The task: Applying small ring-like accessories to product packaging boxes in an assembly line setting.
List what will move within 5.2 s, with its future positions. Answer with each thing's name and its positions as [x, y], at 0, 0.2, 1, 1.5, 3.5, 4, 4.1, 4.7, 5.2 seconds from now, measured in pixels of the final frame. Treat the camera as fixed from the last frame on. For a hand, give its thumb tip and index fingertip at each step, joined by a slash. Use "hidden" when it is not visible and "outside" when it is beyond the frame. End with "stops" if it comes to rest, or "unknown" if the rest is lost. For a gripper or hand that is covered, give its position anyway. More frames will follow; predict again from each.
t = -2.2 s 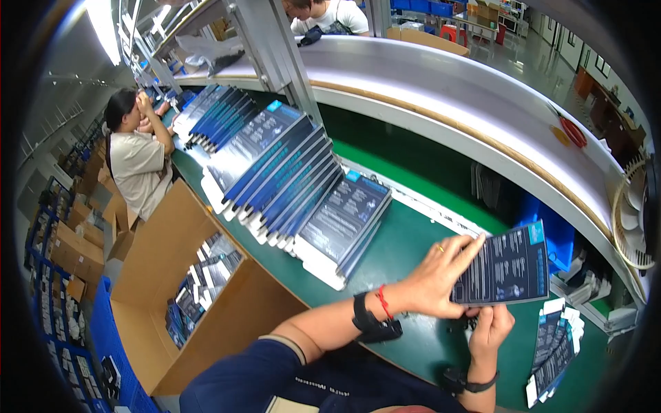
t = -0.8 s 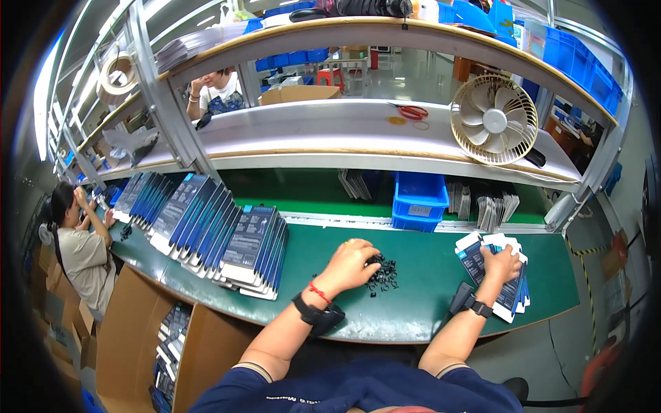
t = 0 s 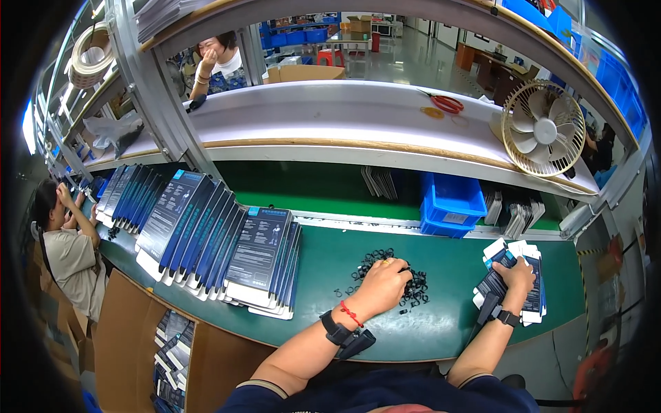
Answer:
left hand: [403, 285]/[407, 278] [407, 288]/[410, 282] [401, 287]/[405, 278] [407, 287]/[410, 278] [410, 271]/[410, 268] [410, 272]/[416, 265] [410, 272]/[416, 263] [410, 269]/[411, 263] [407, 267]/[412, 259]
right hand: [494, 269]/[521, 258] [486, 273]/[512, 261] [508, 278]/[541, 263] [505, 282]/[535, 266] [413, 276]/[411, 267] [416, 270]/[417, 269] [416, 270]/[416, 268] [415, 270]/[415, 264] [414, 266]/[414, 261]

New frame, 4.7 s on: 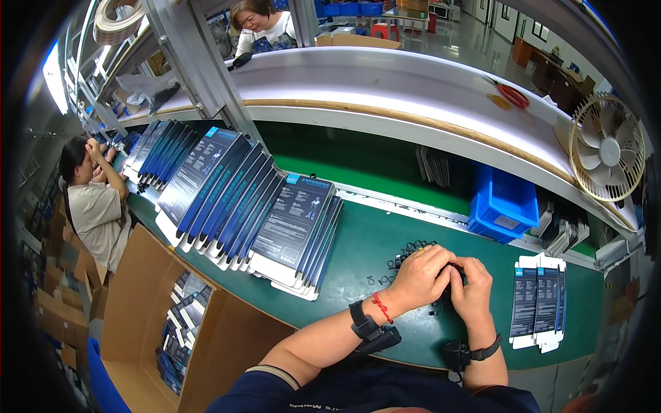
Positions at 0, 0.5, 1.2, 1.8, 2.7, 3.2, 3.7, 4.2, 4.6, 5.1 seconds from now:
left hand: [448, 268]/[451, 261] [446, 265]/[452, 257] [449, 265]/[453, 260] [414, 225]/[425, 220] [450, 266]/[447, 260] [448, 268]/[454, 257] stops
right hand: [453, 269]/[454, 263] [453, 266]/[454, 260] [455, 264]/[458, 260] [491, 248]/[482, 248] [453, 265]/[453, 267] [454, 263]/[453, 265] [454, 263]/[457, 265] stops

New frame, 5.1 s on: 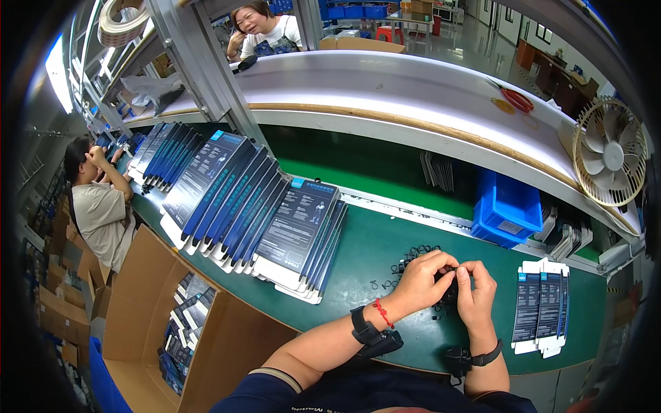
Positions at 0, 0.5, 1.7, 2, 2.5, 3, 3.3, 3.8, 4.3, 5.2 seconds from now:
small black plastic ring hook: hidden [453, 267] [451, 270] [439, 259] [451, 267] [455, 268] [454, 268] [453, 267] [452, 271] [456, 272]
left hand: [453, 273]/[456, 265] [453, 272]/[455, 263] [451, 273]/[450, 266] [438, 250]/[436, 250] [448, 270]/[448, 264] [453, 272]/[453, 266] [452, 271]/[453, 265] [453, 272]/[455, 263] [452, 274]/[449, 269] [454, 275]/[452, 269]
right hand: [459, 269]/[462, 274] [460, 270]/[461, 268] [456, 272]/[457, 270] [489, 256]/[475, 254] [455, 270]/[453, 264] [454, 271]/[454, 270] [456, 270]/[456, 269] [458, 270]/[459, 272] [456, 271]/[459, 274] [463, 271]/[459, 273]

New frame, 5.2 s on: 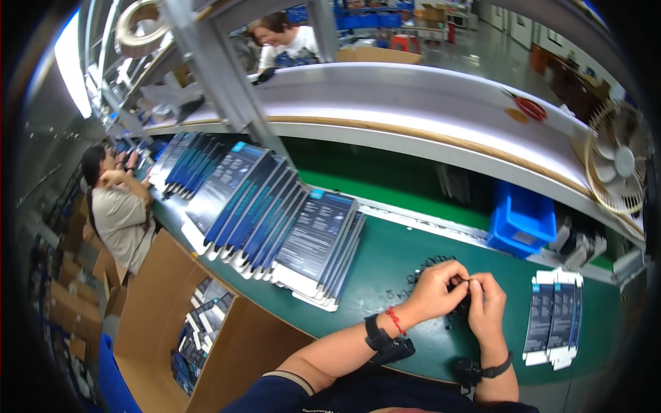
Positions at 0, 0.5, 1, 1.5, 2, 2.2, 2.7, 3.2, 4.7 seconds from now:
small black plastic ring hook: [468, 281] [458, 267] [463, 270] [466, 276] [466, 277] [470, 277] [469, 277] [470, 278] [468, 283]
left hand: [466, 284]/[463, 278] [456, 261]/[456, 263] [460, 270]/[460, 268] [464, 278]/[464, 276] [466, 280]/[467, 273] [468, 281]/[470, 269] [464, 282]/[467, 271] [468, 283]/[468, 274] [466, 286]/[463, 283]
right hand: [475, 280]/[471, 282] [498, 264]/[487, 260] [481, 272]/[474, 266] [467, 280]/[465, 278] [467, 279]/[466, 279] [472, 278]/[471, 279] [474, 278]/[470, 279] unknown

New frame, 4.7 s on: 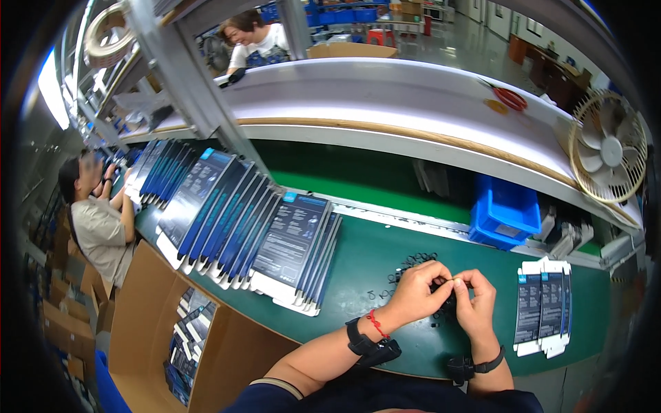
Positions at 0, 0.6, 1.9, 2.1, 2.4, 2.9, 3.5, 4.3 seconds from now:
dark blue box with white flaps: [552, 305] [552, 305] [540, 297] [553, 304] [489, 282] [435, 307] [437, 310] [441, 301]
small black plastic ring hook: [453, 280] [443, 281] [447, 272] [446, 267] [438, 253] hidden hidden hidden
left hand: [452, 283]/[449, 280] [443, 283]/[440, 280] [446, 273]/[441, 272] [447, 267]/[442, 267] [442, 256]/[437, 256] [450, 271]/[444, 268] [451, 286]/[445, 282] [445, 285]/[446, 278]
right hand: [458, 280]/[457, 282] [471, 278]/[478, 276] [544, 291]/[576, 276] [571, 289]/[575, 286] [520, 263]/[535, 227] [458, 276]/[454, 266] [456, 285]/[456, 283] [451, 284]/[453, 284]

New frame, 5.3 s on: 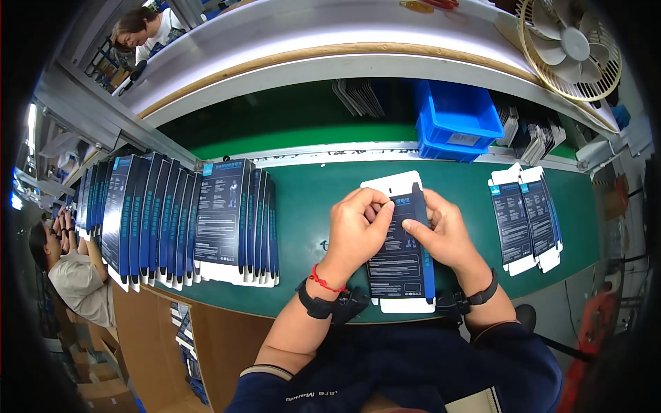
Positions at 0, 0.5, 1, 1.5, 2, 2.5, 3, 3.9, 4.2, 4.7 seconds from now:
dark blue box with white flaps: [399, 246] [396, 259] [399, 261] [418, 273] [423, 273] [431, 262] [379, 217] [382, 225] [384, 231] [402, 212]
small black plastic ring hook: hidden hidden hidden hidden hidden [431, 204] [360, 155] [364, 165] [364, 167] [390, 143]
left hand: [390, 205]/[387, 205] [380, 204]/[377, 208] [383, 206]/[380, 212] [403, 221]/[400, 223] [419, 224]/[408, 217] [411, 215]/[402, 185] [339, 177]/[328, 156] [375, 240]/[399, 177] [372, 236]/[402, 179] [382, 199]/[397, 190]
right hand: [408, 224]/[411, 181] [403, 240]/[392, 211] [406, 237]/[394, 213] [415, 217]/[415, 214] [413, 219]/[427, 211] [445, 199]/[442, 198] [409, 214]/[396, 213] [404, 230]/[388, 230] [403, 242]/[401, 250] [417, 227]/[403, 226]

